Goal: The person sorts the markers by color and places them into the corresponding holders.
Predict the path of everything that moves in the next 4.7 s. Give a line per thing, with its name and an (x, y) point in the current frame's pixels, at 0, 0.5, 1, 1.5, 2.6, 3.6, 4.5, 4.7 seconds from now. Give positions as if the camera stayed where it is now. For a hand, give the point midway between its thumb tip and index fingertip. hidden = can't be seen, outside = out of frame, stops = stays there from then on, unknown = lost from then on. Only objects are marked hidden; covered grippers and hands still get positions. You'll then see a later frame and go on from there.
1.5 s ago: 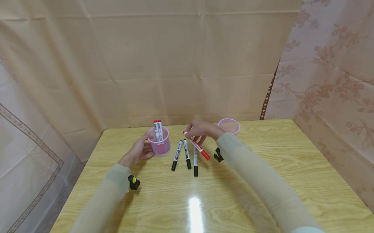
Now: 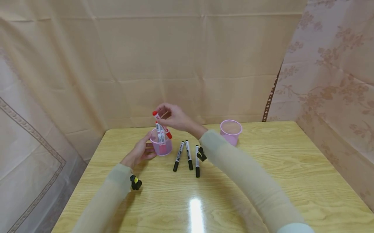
white marker with red cap: (162, 125) (160, 127) (161, 130) (160, 134) (158, 142) stops
right hand: (157, 118) (155, 121) (156, 125) (157, 129) (156, 140) stops

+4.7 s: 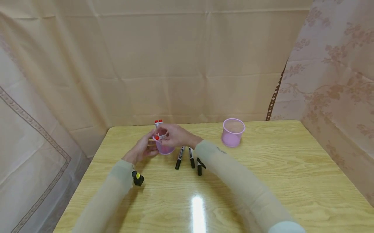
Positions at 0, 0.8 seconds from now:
right hand: (159, 138) (171, 131)

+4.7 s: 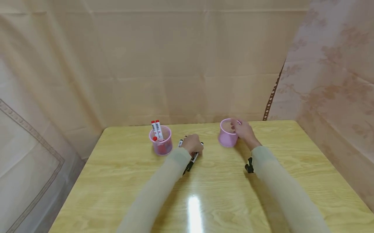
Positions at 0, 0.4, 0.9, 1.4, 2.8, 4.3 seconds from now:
white marker with black cap: (195, 157) (195, 157) (196, 157) (195, 157) (199, 151) (213, 131)
left hand: (198, 151) (198, 151) (199, 151) (199, 152) (204, 146) (216, 120)

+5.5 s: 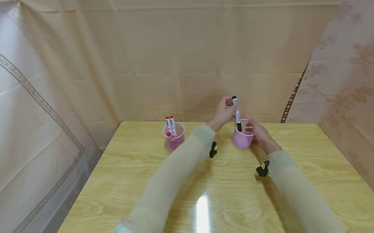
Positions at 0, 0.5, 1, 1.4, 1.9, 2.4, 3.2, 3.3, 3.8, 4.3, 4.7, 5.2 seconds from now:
white marker with black cap: (237, 114) (241, 118) (241, 123) (241, 125) (242, 127) (242, 127) (242, 126) (241, 126) (243, 129) stops
left hand: (237, 102) (242, 107) (243, 112) (244, 115) (247, 116) (248, 117) (245, 114) (246, 115) (250, 122) (250, 122) (247, 120) (246, 125)

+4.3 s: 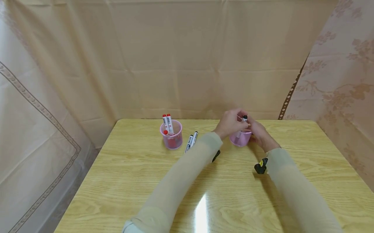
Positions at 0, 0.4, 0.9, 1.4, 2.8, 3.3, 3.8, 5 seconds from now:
left hand: (248, 120) (245, 117) (244, 123) (246, 128) (245, 129) (244, 126) (227, 121) (197, 139)

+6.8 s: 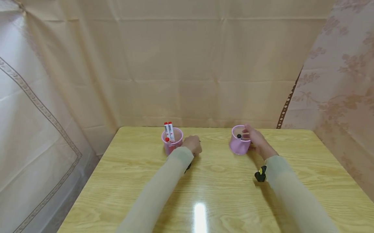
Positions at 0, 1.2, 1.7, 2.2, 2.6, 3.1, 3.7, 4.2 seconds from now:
white marker with black cap: hidden (193, 154) (193, 153) (198, 149) (203, 149) (212, 144) (210, 142) (217, 138)
left hand: (196, 151) (196, 151) (196, 150) (200, 147) (209, 146) (218, 140) (215, 137) (219, 132)

